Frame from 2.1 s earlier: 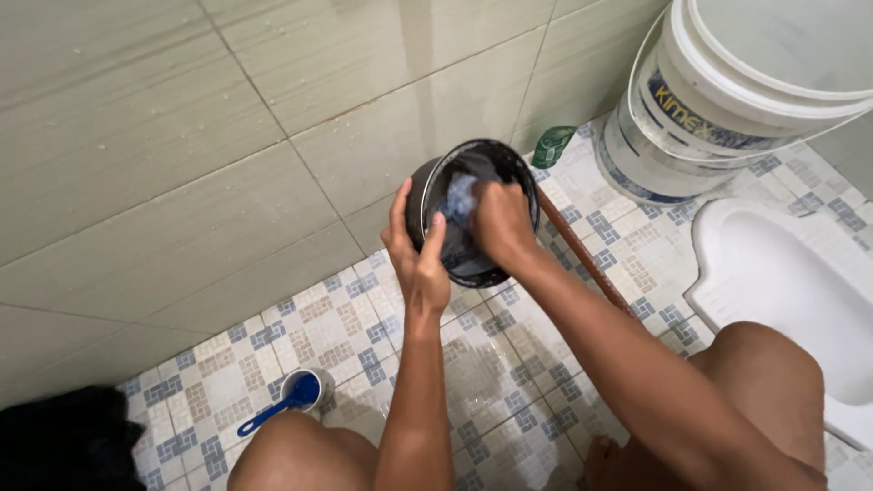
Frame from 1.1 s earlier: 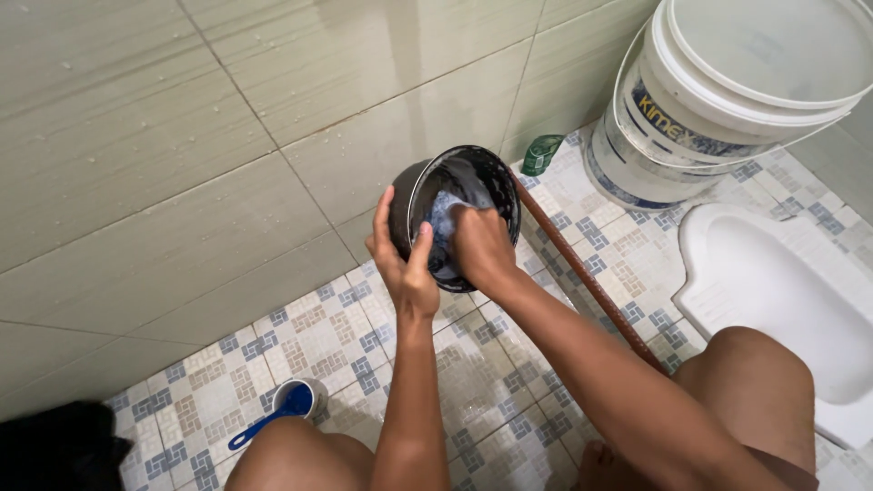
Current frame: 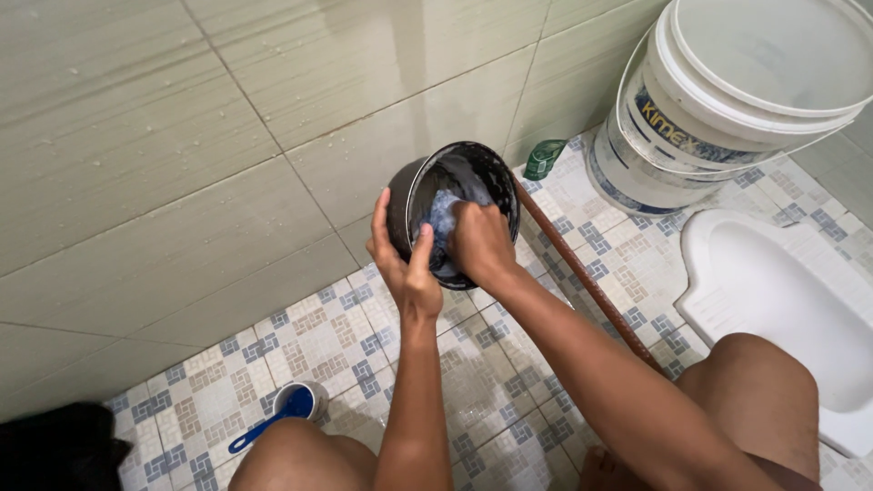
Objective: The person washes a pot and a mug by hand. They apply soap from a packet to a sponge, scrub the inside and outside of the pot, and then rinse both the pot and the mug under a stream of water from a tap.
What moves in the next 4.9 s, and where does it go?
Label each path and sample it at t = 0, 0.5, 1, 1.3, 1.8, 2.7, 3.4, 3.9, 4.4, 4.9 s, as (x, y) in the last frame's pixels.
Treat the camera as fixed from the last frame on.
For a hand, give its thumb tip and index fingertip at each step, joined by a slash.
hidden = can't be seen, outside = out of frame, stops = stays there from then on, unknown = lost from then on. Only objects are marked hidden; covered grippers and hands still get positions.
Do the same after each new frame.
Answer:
blue scrubbing cloth: (443, 215) (441, 225) (438, 235) (441, 221) (438, 221) (436, 211) (435, 221) (433, 219) (434, 221) (439, 209)
right hand: (456, 232)/(458, 225) (452, 242)/(455, 227) (444, 247)/(448, 228) (452, 239)/(453, 222) (451, 238)/(452, 215) (450, 228)/(453, 204) (448, 234)/(449, 213) (451, 236)/(449, 216) (451, 235)/(450, 218) (459, 224)/(457, 211)

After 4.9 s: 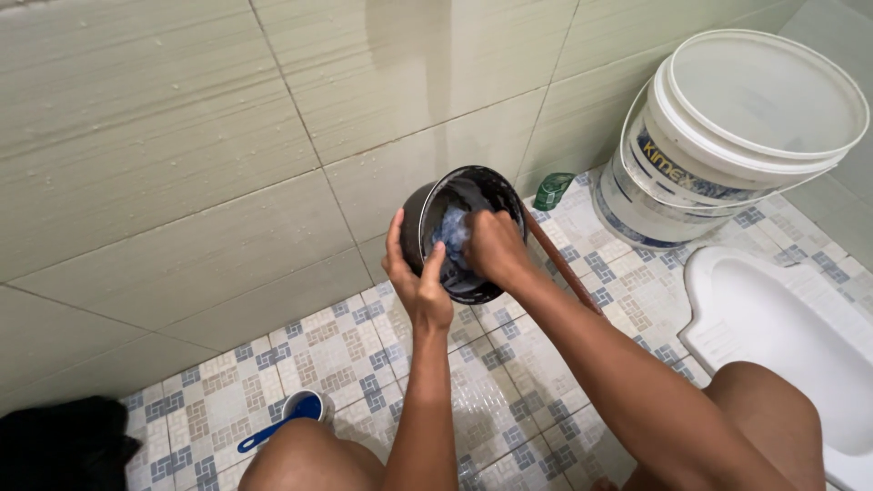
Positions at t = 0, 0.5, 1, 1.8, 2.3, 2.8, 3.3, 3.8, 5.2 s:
blue scrubbing cloth: (453, 230) (448, 255) (451, 234) (451, 236) (447, 250) (446, 238) (444, 247) (443, 245) (442, 258)
right hand: (471, 245)/(470, 233) (461, 261)/(463, 250) (467, 244)/(466, 235) (473, 239)/(469, 237) (457, 257)/(465, 250) (464, 247)/(468, 246) (451, 261)/(460, 255) (455, 259)/(460, 253) (446, 263)/(447, 253)

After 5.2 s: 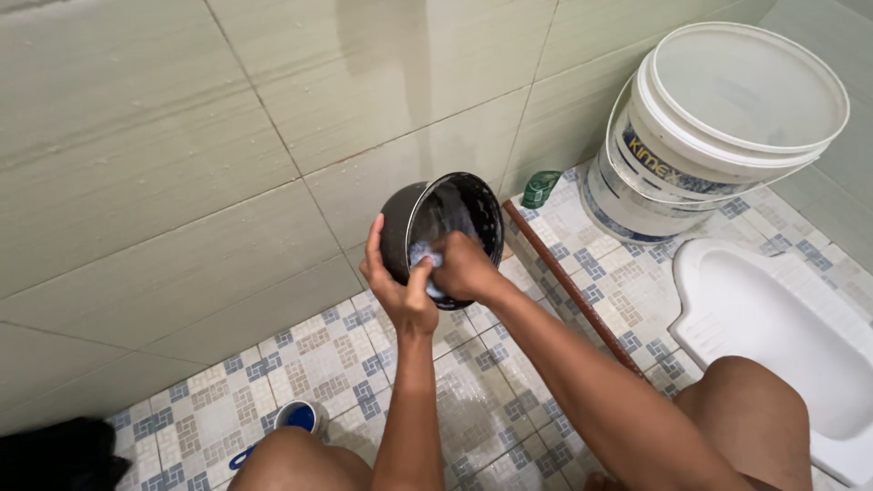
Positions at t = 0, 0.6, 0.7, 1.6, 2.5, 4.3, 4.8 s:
black pot: (442, 239) (456, 244) (446, 251) (439, 257) (485, 261) (482, 215) (477, 214)
blue scrubbing cloth: (426, 261) (428, 281) (429, 285) (464, 285) (587, 237) (594, 266) (594, 266)
left hand: (424, 261)/(378, 216) (420, 256)/(392, 216) (417, 251)/(392, 217) (410, 241)/(391, 222) (433, 258)/(439, 239) (417, 199)/(452, 202) (422, 199)/(443, 199)
right hand: (429, 266)/(431, 255) (421, 249)/(424, 235) (432, 294)/(428, 279) (471, 284)/(461, 277) (595, 244)/(604, 239) outside unknown

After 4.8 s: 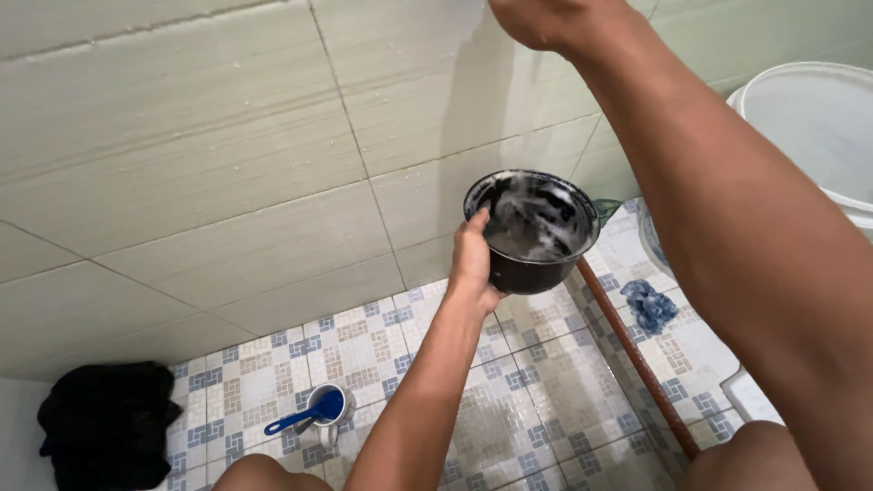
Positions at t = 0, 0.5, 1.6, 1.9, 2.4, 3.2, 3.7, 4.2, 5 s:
black pot: (531, 230) (525, 239) (488, 254) (495, 263) (524, 285) (476, 244) (478, 288) (519, 302) (540, 277)
left hand: (482, 210)/(501, 213) (487, 217)/(465, 225) (484, 240)/(443, 244) (478, 252)/(448, 252) (495, 297)/(512, 305) (469, 281)/(422, 245) (472, 317)/(420, 300) (512, 323)/(495, 309) (523, 252)/(516, 264)

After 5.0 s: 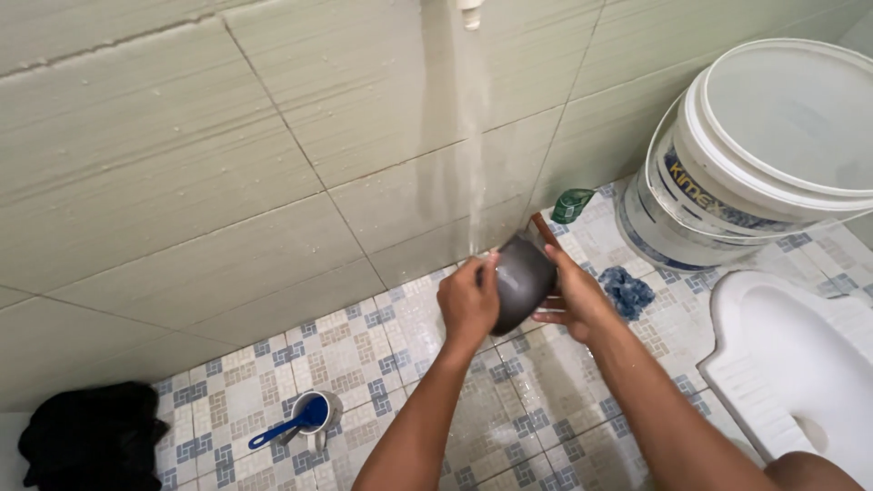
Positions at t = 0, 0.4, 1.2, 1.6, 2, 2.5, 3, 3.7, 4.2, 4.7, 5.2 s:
black pot: (518, 282) (502, 286) (479, 289) (490, 273) (517, 264) (471, 279) (473, 274) (489, 277) (495, 276) (482, 292) (502, 300)
left hand: (497, 259)/(491, 270) (451, 268)/(472, 279) (446, 280)/(450, 290) (515, 316)/(513, 307) (492, 300)/(456, 263) (464, 309)/(421, 281) (466, 284)/(433, 276) (463, 264)/(448, 279) (467, 263)/(451, 278) (462, 278)/(428, 294) (467, 294)/(488, 299)
right hand: (549, 250)/(538, 262) (565, 290)/(553, 290) (547, 292)/(545, 287) (521, 286)/(535, 283) (549, 288)/(575, 258) (511, 286)/(523, 279) (480, 258)/(468, 264) (487, 248)/(475, 250) (495, 246)/(476, 249) (532, 265)/(529, 258) (548, 293)/(541, 297)

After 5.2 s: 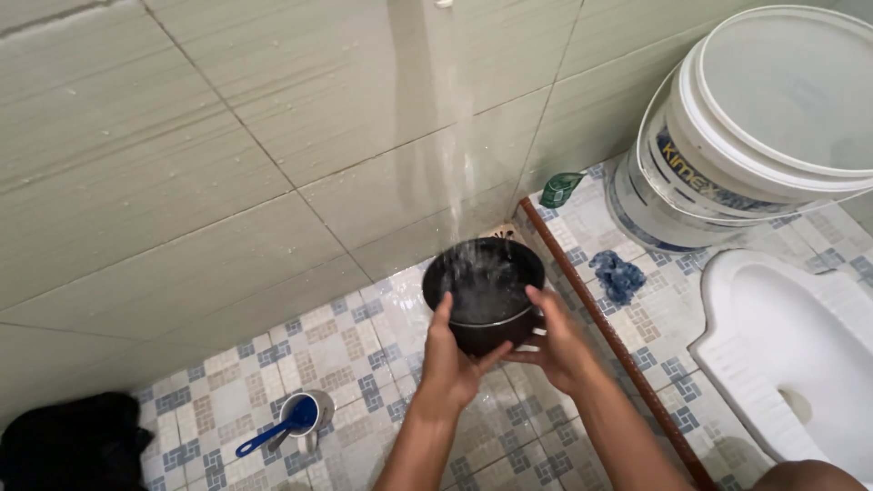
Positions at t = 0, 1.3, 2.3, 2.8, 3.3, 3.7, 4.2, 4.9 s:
black pot: (484, 295) (441, 293) (520, 266) (515, 320) (525, 289) (559, 292) (564, 295) (539, 299)
left hand: (447, 292)/(470, 294) (438, 319)/(386, 306) (445, 262)/(452, 260) (358, 111)/(322, 77) unknown
right hand: (533, 286)/(526, 288) (491, 294)/(466, 299) (509, 326)/(504, 267) (519, 327)/(540, 272) (567, 288)/(570, 252) (621, 304)/(592, 264) (641, 326)/(626, 233) (619, 301)/(589, 245)

